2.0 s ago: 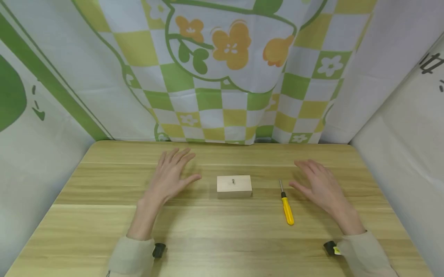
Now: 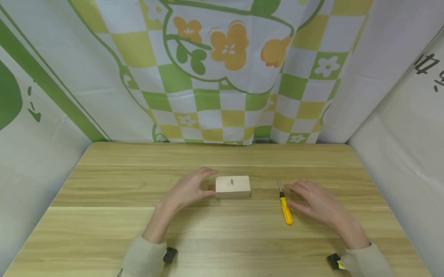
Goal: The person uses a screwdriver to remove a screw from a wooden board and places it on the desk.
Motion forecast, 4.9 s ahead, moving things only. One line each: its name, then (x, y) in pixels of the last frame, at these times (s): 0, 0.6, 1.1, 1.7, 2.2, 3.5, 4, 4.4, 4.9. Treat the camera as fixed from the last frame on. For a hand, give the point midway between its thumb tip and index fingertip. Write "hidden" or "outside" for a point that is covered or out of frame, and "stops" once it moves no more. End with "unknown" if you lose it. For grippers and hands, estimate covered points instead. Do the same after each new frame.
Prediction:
yellow-handled screwdriver: (285, 206) (285, 206) (285, 206) (285, 206) (285, 206) (286, 191) (283, 183) (274, 177) (257, 170)
right hand: (279, 194) (278, 197) (277, 202) (276, 211) (276, 213) (279, 190) (275, 181) (266, 175) (250, 168)

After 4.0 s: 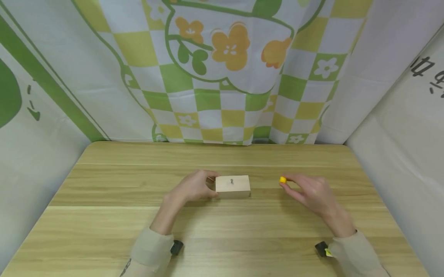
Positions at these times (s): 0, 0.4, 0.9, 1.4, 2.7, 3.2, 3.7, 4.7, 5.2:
yellow-handled screwdriver: (283, 182) (274, 176) (257, 169) (241, 166) (232, 167) stops
right hand: (275, 181) (266, 175) (250, 168) (234, 164) (226, 162) (227, 161) (226, 157) (229, 158) (228, 161)

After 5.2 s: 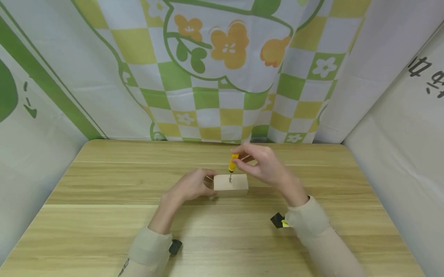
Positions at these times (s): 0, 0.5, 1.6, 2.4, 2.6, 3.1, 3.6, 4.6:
right hand: (227, 159) (222, 156) (217, 158) (222, 155) (221, 156) (218, 158) (220, 156) (222, 154)

